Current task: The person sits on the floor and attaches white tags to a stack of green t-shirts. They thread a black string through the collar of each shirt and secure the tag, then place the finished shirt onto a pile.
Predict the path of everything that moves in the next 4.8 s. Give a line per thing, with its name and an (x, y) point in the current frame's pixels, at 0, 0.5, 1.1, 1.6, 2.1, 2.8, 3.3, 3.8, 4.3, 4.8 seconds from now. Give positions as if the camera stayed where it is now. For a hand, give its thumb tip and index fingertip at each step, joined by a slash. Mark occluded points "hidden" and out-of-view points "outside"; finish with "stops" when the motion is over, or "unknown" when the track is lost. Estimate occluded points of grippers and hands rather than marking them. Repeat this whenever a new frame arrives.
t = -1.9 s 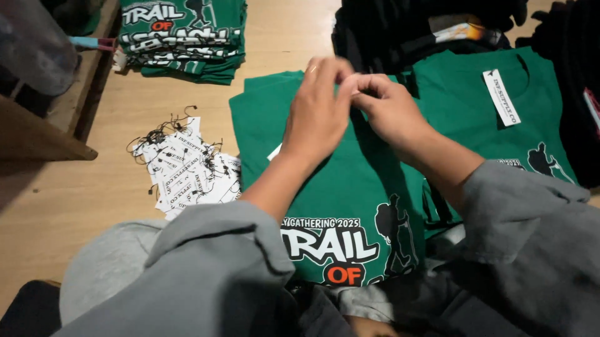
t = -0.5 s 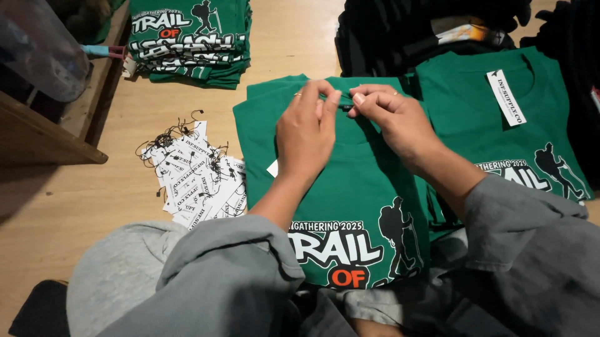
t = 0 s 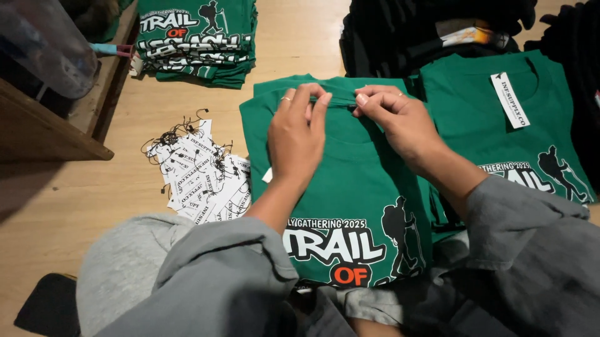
white tag with black string: (268, 175) (314, 98) (260, 121) (258, 124) (252, 129) (257, 126) stops
left hand: (329, 99)/(323, 100) (297, 92)/(284, 84) (350, 112)/(345, 113) (340, 109)/(337, 110) (333, 107)/(328, 111) (340, 103)/(338, 99) (341, 104)/(341, 103) (347, 106)/(344, 106) (347, 106)/(344, 106) (342, 108)/(341, 106)
right hand: (358, 101)/(358, 117) (349, 107)/(353, 115) (355, 101)/(354, 113) (347, 113)/(347, 100) (345, 110)/(345, 103) (352, 115)/(353, 103) (350, 115)/(352, 101) (353, 114)/(355, 103) (355, 112)/(356, 105) (354, 107)/(354, 107)

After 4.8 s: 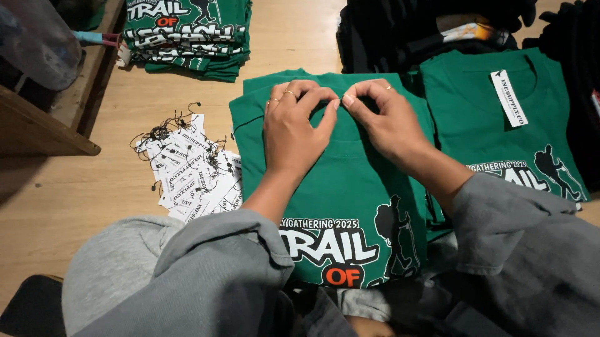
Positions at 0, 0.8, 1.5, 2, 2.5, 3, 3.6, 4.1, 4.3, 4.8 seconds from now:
left hand: (334, 103)/(333, 101) (334, 103)/(335, 99) (339, 103)/(338, 104) (343, 107)/(341, 103) (339, 106)/(345, 101) (342, 106)/(345, 100) (340, 107)/(342, 102) (339, 108)/(340, 102) (341, 108)/(342, 101) (342, 111)/(340, 106)

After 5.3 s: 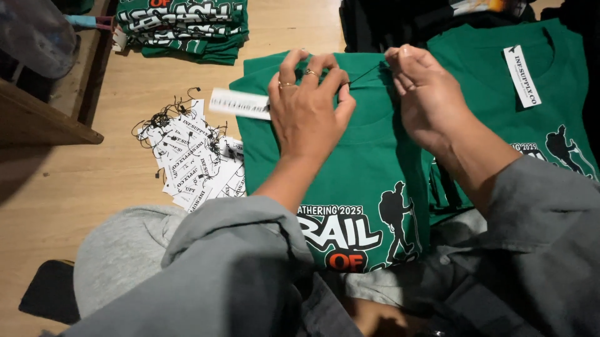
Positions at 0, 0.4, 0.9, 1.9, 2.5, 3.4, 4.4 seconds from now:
white tag with black string: (242, 104) (273, 117) (336, 115) (340, 109) (343, 100) stops
left hand: (341, 88)/(339, 84) (339, 92)/(337, 86) (344, 68)/(324, 49) (343, 139)/(340, 81) (359, 112)/(350, 85) (356, 112)/(348, 88) (357, 119)/(347, 88)
right hand: (407, 53)/(400, 50) (447, 64)/(449, 68) (360, 97)/(368, 91) (370, 103)/(376, 99) (345, 142)/(360, 113) (347, 157)/(368, 148) (345, 166)/(372, 157)

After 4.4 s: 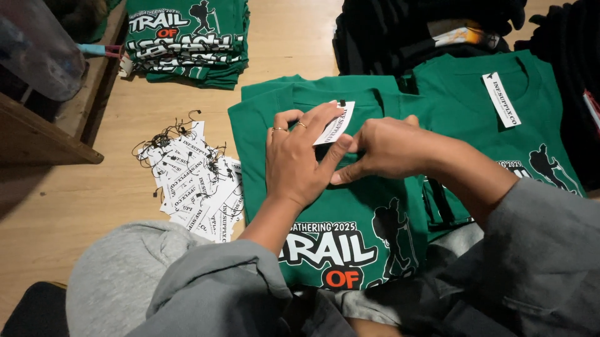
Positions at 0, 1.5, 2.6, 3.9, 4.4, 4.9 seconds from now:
white tag with black string: (336, 124) (336, 118) (350, 130) (350, 133) (332, 117) (332, 116)
left hand: (351, 140)/(341, 110) (343, 128)/(343, 96) (357, 150)/(351, 109) (351, 138)/(342, 107) (338, 128)/(336, 96) (337, 129)/(337, 99)
right hand: (340, 183)/(366, 175) (354, 145)/(341, 113) (337, 152)/(348, 152) (408, 95)/(412, 88) (357, 140)/(355, 124) (353, 142)/(372, 135)

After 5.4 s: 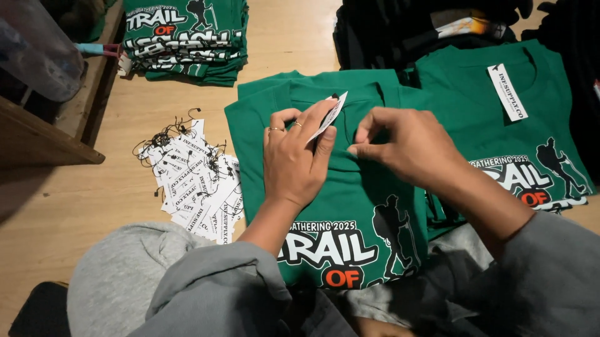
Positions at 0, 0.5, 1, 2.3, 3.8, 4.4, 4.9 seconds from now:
white tag with black string: (329, 118) (329, 118) (329, 118) (344, 134) (336, 136) stops
left hand: (335, 128)/(337, 100) (334, 127)/(337, 101) (335, 128)/(338, 101) (342, 132)/(345, 109) (343, 141)/(327, 95) (346, 141)/(328, 98) (317, 115)/(311, 87)
right hand: (354, 154)/(362, 146) (350, 183)/(362, 169) (349, 176)/(364, 158) (355, 170)/(358, 136) (349, 129)/(349, 97) (352, 129)/(353, 93) (360, 114)/(342, 89)

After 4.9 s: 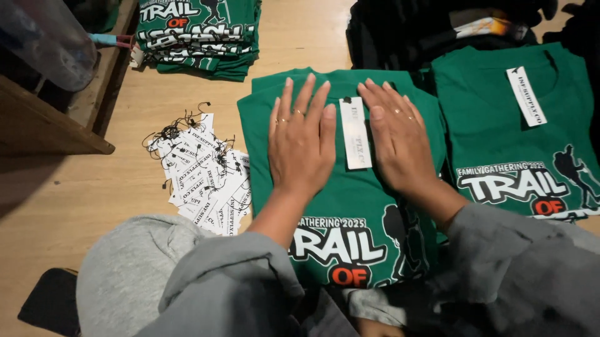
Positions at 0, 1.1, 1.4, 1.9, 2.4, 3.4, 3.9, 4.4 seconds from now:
green printed t-shirt: (348, 188) (345, 175) (347, 170) (345, 172) (347, 174) (352, 181) stops
white tag with black string: (355, 133) (355, 133) (355, 133) (355, 133) (355, 133) (355, 133) (355, 131) (354, 108)
left hand: (332, 111)/(327, 83) (265, 99)/(251, 101) (241, 80)/(239, 89) (277, 88)/(242, 93) (256, 88)/(233, 91) (331, 122)/(300, 87) (346, 155)/(356, 102) (347, 116)/(354, 94)
right hand: (375, 112)/(357, 86) (420, 91)/(436, 85) (446, 67)/(439, 63) (419, 80)/(426, 98) (422, 89)/(440, 85) (367, 125)/(357, 94) (370, 130)/(361, 116) (371, 134)/(355, 118)

